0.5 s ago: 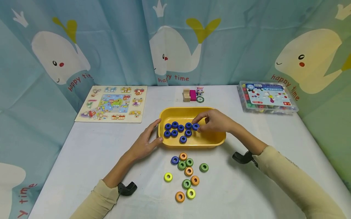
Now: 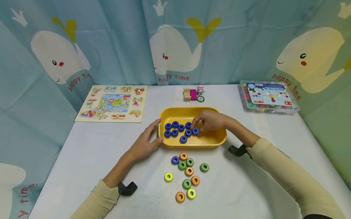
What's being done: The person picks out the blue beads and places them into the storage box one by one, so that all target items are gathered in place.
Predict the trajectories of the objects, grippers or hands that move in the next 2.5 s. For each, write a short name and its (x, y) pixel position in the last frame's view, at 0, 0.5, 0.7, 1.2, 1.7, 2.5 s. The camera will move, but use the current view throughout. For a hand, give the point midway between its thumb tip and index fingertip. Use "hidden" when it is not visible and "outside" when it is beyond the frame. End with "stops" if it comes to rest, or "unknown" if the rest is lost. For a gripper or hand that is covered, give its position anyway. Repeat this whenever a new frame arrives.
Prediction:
blue ring bead: (175, 160) (175, 160) (175, 160) (175, 160) (175, 161) (185, 139)
right hand: (202, 132) (200, 131) (192, 140) (180, 162) (180, 162) (191, 142)

